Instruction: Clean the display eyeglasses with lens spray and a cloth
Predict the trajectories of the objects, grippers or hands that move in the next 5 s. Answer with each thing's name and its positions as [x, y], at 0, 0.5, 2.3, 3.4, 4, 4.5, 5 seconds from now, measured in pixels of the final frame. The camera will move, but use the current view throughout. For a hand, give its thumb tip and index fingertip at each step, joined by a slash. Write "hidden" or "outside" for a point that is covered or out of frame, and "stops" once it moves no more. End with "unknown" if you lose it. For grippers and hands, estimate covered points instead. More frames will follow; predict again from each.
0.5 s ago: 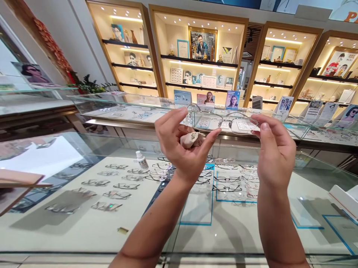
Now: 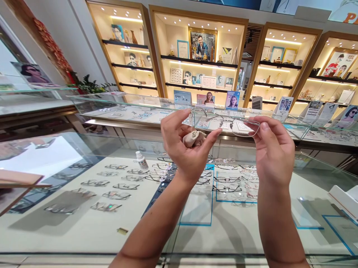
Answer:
thin metal-framed eyeglasses: [225, 123] [225, 123] [215, 141] [222, 164] [221, 163] hidden hidden
crumpled beige cleaning cloth: [194, 138] [196, 136] [205, 157] [178, 163] [180, 166] [181, 167] [194, 153]
thin metal-framed eyeglasses: hidden hidden hidden hidden hidden [223, 162] [230, 140]
left hand: [222, 133]/[197, 110] [220, 128]/[190, 108] [225, 136]/[218, 142] [185, 165]/[169, 175] [185, 172]/[174, 176] [186, 172]/[173, 176] [204, 157]/[193, 164]
right hand: [260, 125]/[251, 119] [259, 124]/[252, 118] [226, 145]/[217, 136] [230, 168]/[228, 167] [229, 170]/[227, 168] [229, 165]/[227, 166] [230, 138]/[229, 146]

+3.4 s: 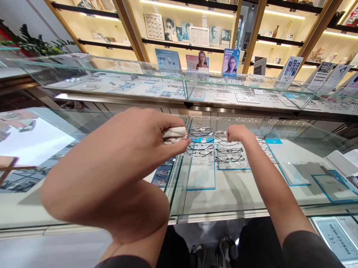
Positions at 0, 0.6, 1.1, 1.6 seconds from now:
crumpled beige cleaning cloth: [175, 134] [178, 138] [180, 139] [193, 122]
thin metal-framed eyeglasses: hidden hidden [223, 135] [232, 109]
left hand: [185, 136]/[167, 148] [185, 144]/[174, 149] [186, 145]/[171, 149] [206, 126]/[194, 135]
right hand: [231, 140]/[228, 139] [230, 142]/[227, 141] [230, 137]/[228, 138] [233, 107]/[231, 116]

